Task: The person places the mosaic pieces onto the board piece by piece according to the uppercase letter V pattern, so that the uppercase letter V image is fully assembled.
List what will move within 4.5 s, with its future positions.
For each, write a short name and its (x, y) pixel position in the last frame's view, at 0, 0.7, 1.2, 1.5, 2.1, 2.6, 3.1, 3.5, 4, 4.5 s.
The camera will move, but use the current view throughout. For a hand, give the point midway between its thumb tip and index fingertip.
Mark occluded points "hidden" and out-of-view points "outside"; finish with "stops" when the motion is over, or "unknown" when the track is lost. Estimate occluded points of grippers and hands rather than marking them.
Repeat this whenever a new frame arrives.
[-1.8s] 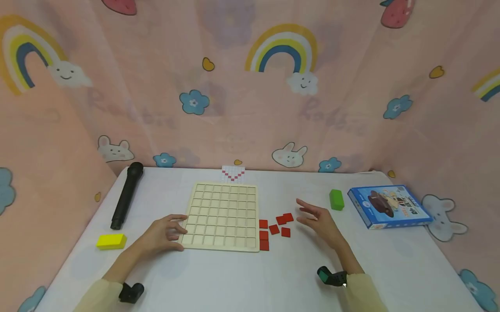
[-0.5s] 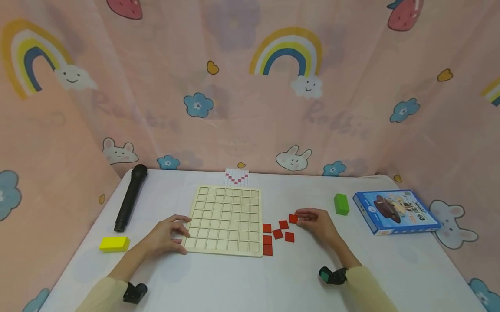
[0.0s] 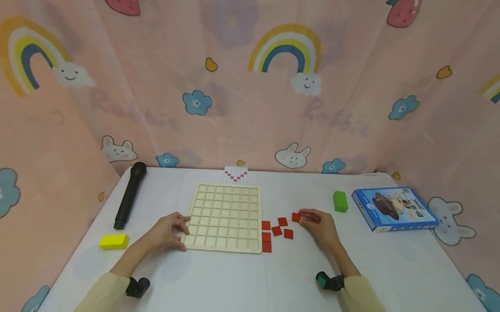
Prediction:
red square mosaic tile: (296, 218) (290, 223) (280, 224) (273, 226) (255, 228) (238, 230) (227, 231) (223, 230) stops
right hand: (307, 214) (300, 221) (290, 222) (283, 224) (265, 226) (247, 226) (236, 228) (233, 227) (261, 221) (298, 227)

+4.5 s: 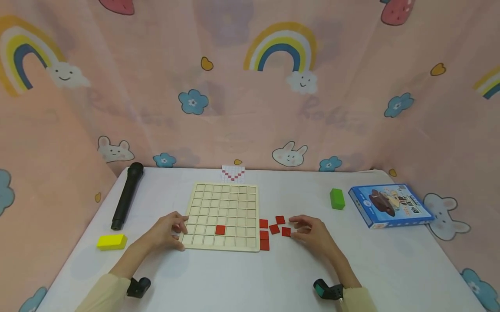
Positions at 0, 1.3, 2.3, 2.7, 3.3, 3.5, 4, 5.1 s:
red square mosaic tile: (286, 231) (281, 227) (240, 220) (225, 220) (214, 220) stops
right hand: (296, 225) (291, 225) (250, 217) (235, 216) (225, 218) (224, 217) (256, 212) (292, 212)

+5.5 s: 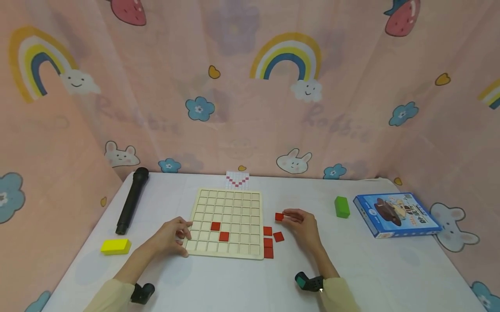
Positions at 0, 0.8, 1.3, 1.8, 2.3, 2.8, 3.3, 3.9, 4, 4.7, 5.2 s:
red square mosaic tile: (279, 217) (249, 215) (230, 215) (214, 219) (210, 217) stops
red square mosaic tile: (279, 237) (279, 237) (279, 237) (279, 237) (279, 237) (279, 237) (279, 237) (279, 237) (279, 238) (277, 223) (248, 212)
right hand: (290, 214) (259, 212) (240, 212) (223, 216) (219, 213) (224, 211) (267, 214) (289, 234) (288, 234) (287, 222) (257, 210)

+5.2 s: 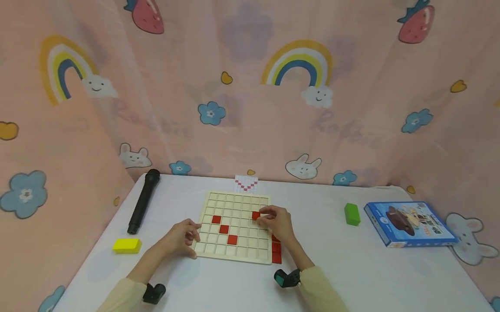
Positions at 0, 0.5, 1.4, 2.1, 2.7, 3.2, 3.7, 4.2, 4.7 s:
red square mosaic tile: (256, 216) (223, 211) (209, 210) stops
red square mosaic tile: (276, 236) (276, 236) (276, 236) (276, 233) (276, 230) (270, 230) (254, 231) (243, 230) (243, 231)
right hand: (266, 214) (233, 209) (236, 207) (286, 233) (286, 230) (281, 229) (264, 230) (255, 228) (285, 239)

